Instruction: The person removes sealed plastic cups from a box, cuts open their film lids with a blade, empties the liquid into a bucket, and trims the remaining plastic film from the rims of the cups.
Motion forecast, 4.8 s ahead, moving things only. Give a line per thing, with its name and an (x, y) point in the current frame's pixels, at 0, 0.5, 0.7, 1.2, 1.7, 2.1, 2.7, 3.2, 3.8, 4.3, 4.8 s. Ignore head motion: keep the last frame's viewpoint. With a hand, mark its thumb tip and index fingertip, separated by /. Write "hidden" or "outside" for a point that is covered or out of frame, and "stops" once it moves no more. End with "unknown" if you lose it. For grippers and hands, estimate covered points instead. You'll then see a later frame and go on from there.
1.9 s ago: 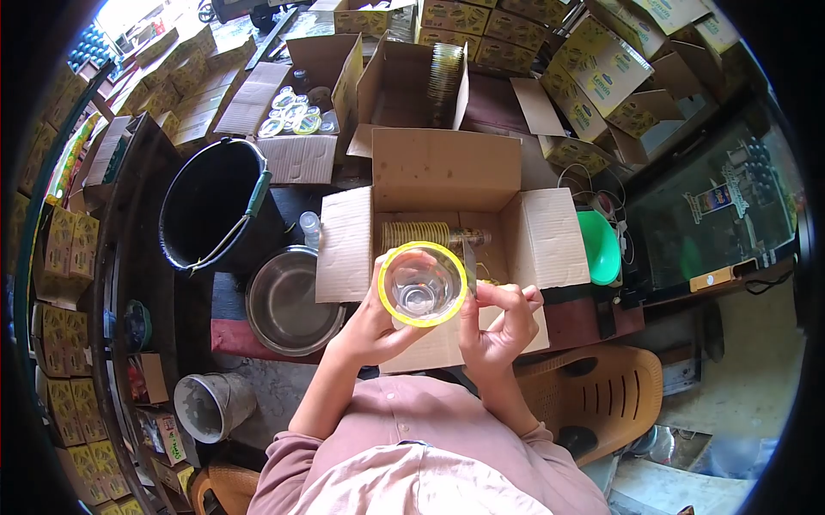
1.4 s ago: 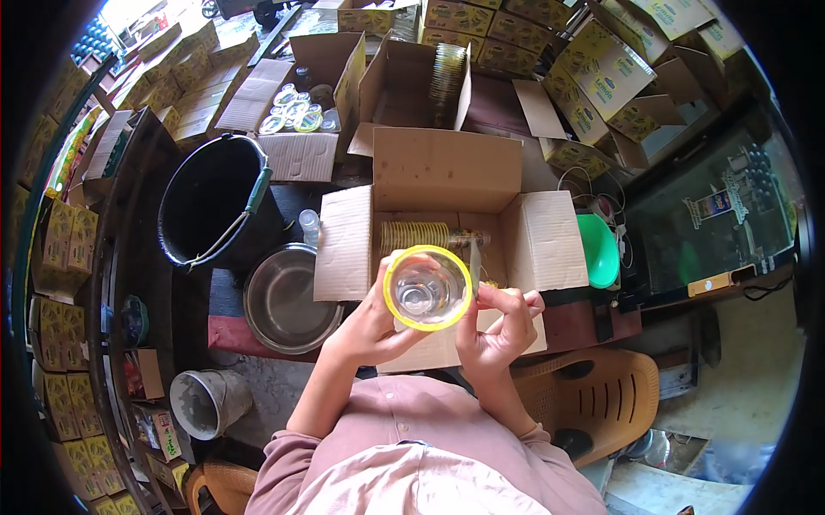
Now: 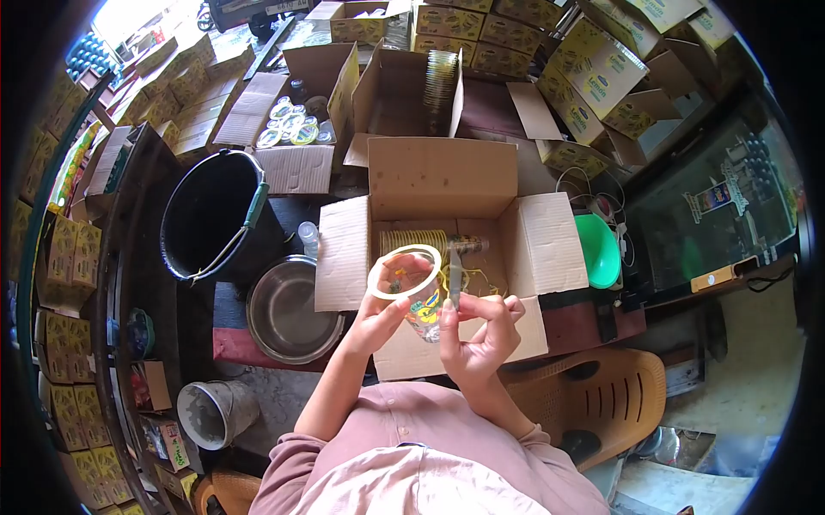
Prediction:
metal cutter blade: (455, 277) (458, 275) (456, 277) (468, 274) (459, 278) (474, 267) (463, 279) (463, 275) (468, 277) (461, 272) (469, 268)
left hand: (407, 302)/(412, 252) (433, 307)/(410, 253) (438, 312)/(409, 257) (431, 316)/(404, 258) (431, 317)/(403, 263) (436, 327)/(422, 273) (434, 324)/(416, 267) (430, 326)/(427, 281) (433, 325)/(428, 275) (426, 323)/(417, 270) (423, 316)/(410, 252)

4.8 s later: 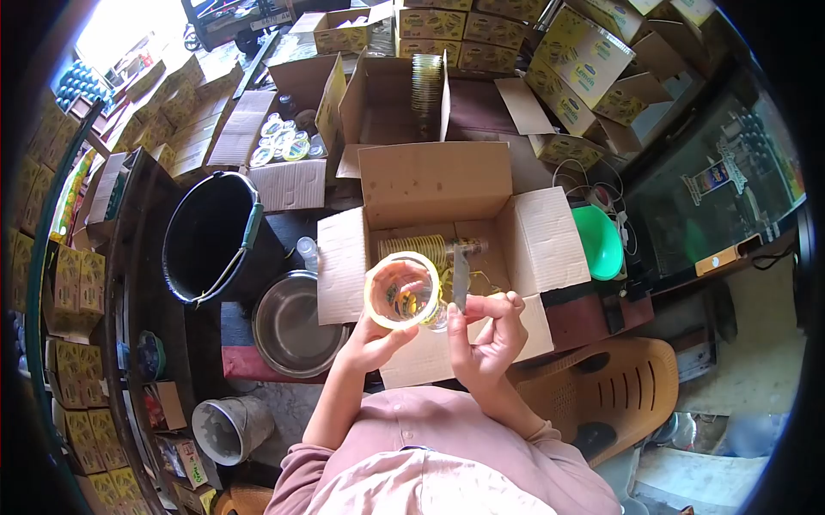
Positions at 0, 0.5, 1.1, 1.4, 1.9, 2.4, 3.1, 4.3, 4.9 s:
clear plastic cup with yellow rim: (406, 294) (409, 294) (413, 300) (411, 296) (385, 315) (395, 299) (398, 307) (404, 316) (411, 321)
metal cutter blade: (460, 277) (451, 285) (455, 268) (459, 272) (480, 240) (462, 284) (451, 303) (457, 309) (452, 301)
left hand: (419, 326)/(402, 264) (432, 327)/(409, 266) (428, 330)/(417, 280) (428, 327)/(409, 269) (364, 318)/(389, 265) (418, 333)/(389, 264) (431, 339)/(388, 272) (427, 349)/(402, 287) (427, 352)/(408, 293)
right hand: (453, 310)/(466, 309) (448, 314)/(460, 311) (454, 299)/(465, 297) (458, 302)/(468, 300) (482, 265)/(488, 253) (458, 300)/(469, 298) (441, 326)/(455, 326) (449, 331)/(459, 329) (452, 324)/(459, 319)

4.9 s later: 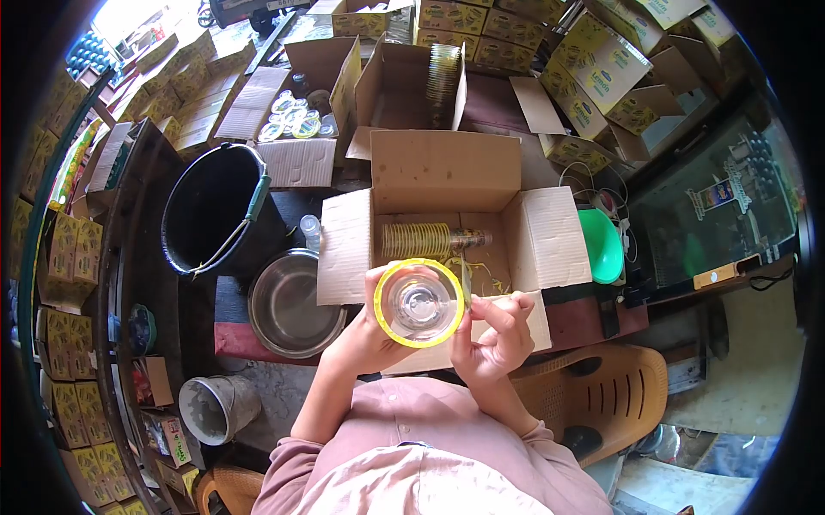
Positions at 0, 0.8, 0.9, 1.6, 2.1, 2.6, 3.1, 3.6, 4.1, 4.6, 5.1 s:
left hand: (432, 335)/(419, 273) (429, 332)/(430, 276) (432, 334)/(428, 270) (418, 340)/(422, 277) (420, 350)/(422, 275) (421, 351)/(416, 269) (436, 341)/(422, 265) (429, 341)/(420, 262) stops

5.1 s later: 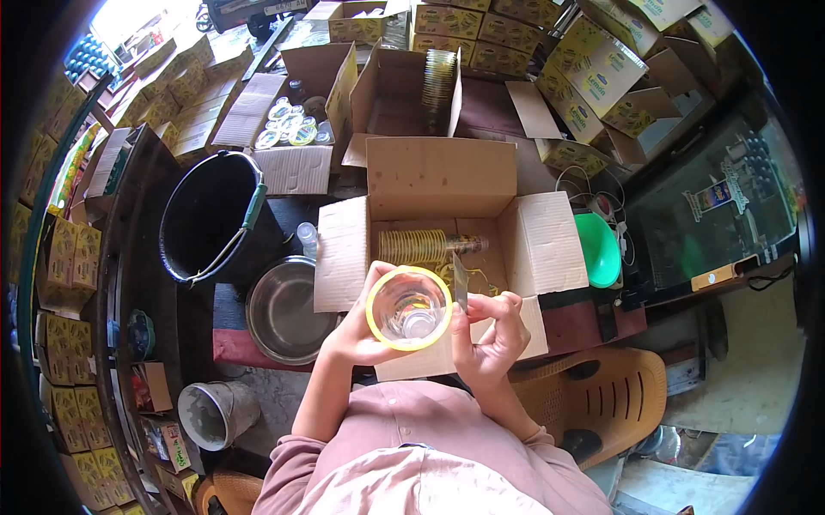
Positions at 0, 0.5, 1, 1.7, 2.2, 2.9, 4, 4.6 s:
clear plastic cup with yellow rim: (410, 309) (411, 311) (417, 314) (388, 310) (398, 321) (412, 330) (416, 319) (385, 297)
metal cutter blade: (460, 281) (455, 287) (452, 283) (492, 287) (447, 309) (456, 293) (457, 295) (481, 271)
left hand: (420, 352)/(413, 277) (416, 348)/(416, 281) (415, 353)/(426, 287) (368, 328)/(401, 272) (424, 358)/(413, 293) (429, 371)/(427, 302) (432, 356)/(430, 295) (408, 330)/(395, 271)
right hand: (457, 308)/(467, 304) (455, 311)/(462, 308) (455, 307)/(461, 299) (488, 312)/(499, 294) (449, 328)/(456, 324) (458, 316)/(463, 307) (457, 323)/(463, 312) (480, 294)/(501, 266)

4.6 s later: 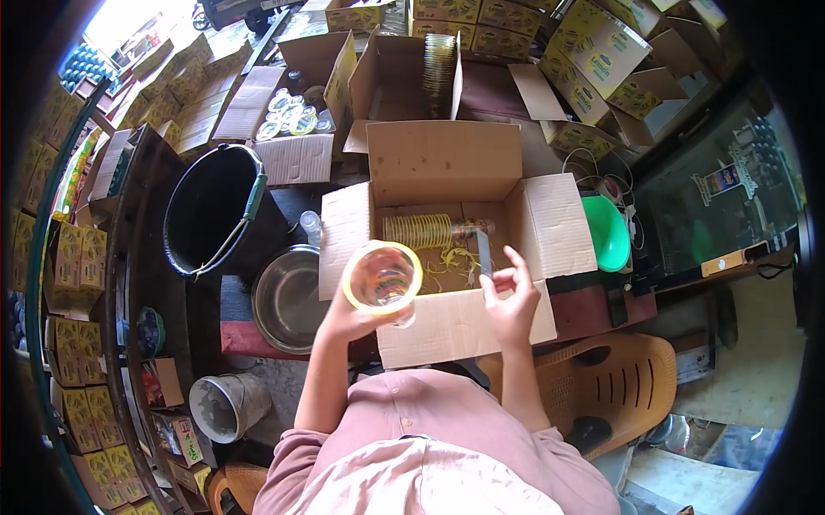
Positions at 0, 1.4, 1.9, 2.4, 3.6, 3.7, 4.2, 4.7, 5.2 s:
clear plastic cup with yellow rim: (385, 282) (303, 261) (340, 184) (395, 143) hidden hidden hidden hidden hidden
metal cutter blade: (485, 254) hidden (507, 310) stops
stack of nested yellow-rimmed cups: (429, 230) (425, 230) (425, 206) (426, 191) (328, 135) stops
sealed drink cup with yellow lid: (311, 227) (311, 227) (311, 227) (311, 227) (311, 227) (311, 223) (310, 224) (293, 210) (348, 290)
left hand: (409, 315)/(395, 255) (320, 265)/(273, 239) (366, 191)/(320, 158) (408, 143)/(392, 102) (317, 223)/(289, 199) (319, 226)/(300, 203) (313, 227)/(303, 208) (305, 241)/(287, 227) (372, 305)/(352, 279)
right hand: (485, 277)/(505, 249) (444, 251)/(435, 213) (446, 230)/(443, 189) (432, 228)/(443, 178) (317, 163)/(338, 136) (316, 170)/(335, 143) (319, 155)/(356, 124) (327, 205)/(341, 193) (368, 308)/(379, 276)

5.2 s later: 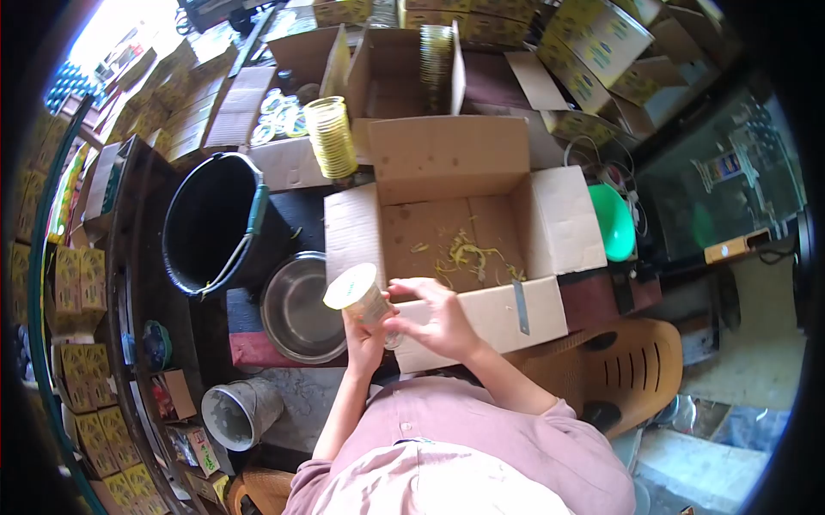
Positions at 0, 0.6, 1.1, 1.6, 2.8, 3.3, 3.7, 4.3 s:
metal cutter blade: (521, 308) (521, 308) (518, 313) (568, 318) (169, 237) (174, 241) (162, 241) (164, 239)
sealed drink cup with yellow lid: (363, 301) (386, 332) (415, 323) (412, 328) (183, 243) stops
left hand: (390, 316)/(368, 290) (415, 352)/(409, 327) (433, 339)/(424, 312) (429, 348)/(422, 320) (189, 249)/(171, 224) (187, 248)/(165, 230) (193, 248)/(167, 231) (195, 246)/(167, 229)
right hand: (389, 323)/(398, 288) (522, 328)/(559, 315) (537, 310)/(548, 305) (575, 308)/(579, 305) (176, 244)/(168, 233) (182, 249)/(180, 243) (174, 258)/(162, 245) (176, 253)/(164, 242)

